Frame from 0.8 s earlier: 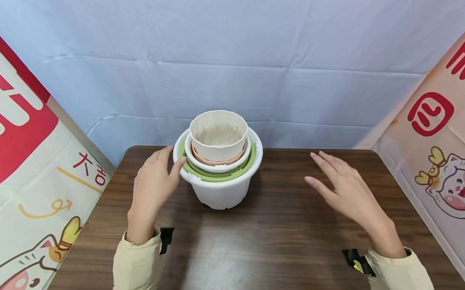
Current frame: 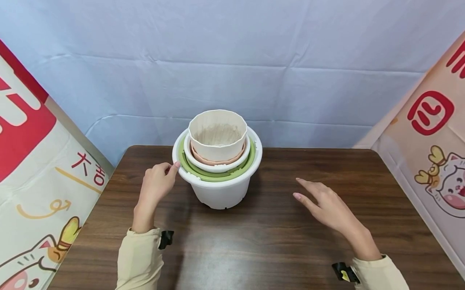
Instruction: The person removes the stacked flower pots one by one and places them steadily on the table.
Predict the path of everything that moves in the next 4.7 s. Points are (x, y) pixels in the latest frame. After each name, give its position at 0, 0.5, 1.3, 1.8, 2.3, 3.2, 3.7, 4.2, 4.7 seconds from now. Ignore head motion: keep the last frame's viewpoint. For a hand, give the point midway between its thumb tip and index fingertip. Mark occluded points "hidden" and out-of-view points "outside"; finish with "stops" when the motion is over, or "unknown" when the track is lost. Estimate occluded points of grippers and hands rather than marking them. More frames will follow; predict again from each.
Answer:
right hand: (301, 187) (297, 189) (292, 182) (291, 176) (285, 167) (271, 155) (265, 151) (259, 144) (254, 136)

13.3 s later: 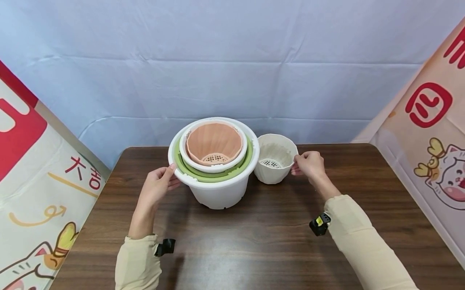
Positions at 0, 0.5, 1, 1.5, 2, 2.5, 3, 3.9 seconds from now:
small cream flower pot: (276, 158) (276, 158) (275, 156) (273, 153) (269, 149) stops
right hand: (300, 160) (299, 161) (299, 161) (294, 158) (289, 156) (286, 154) (287, 153) (283, 147)

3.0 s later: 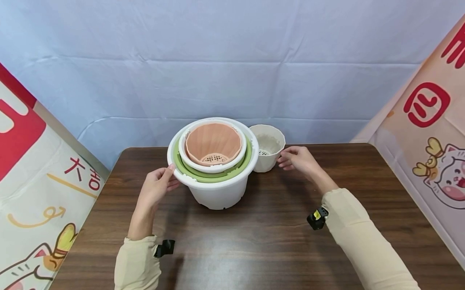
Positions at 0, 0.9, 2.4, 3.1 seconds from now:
right hand: (286, 153) (282, 147) (256, 141) (252, 146)

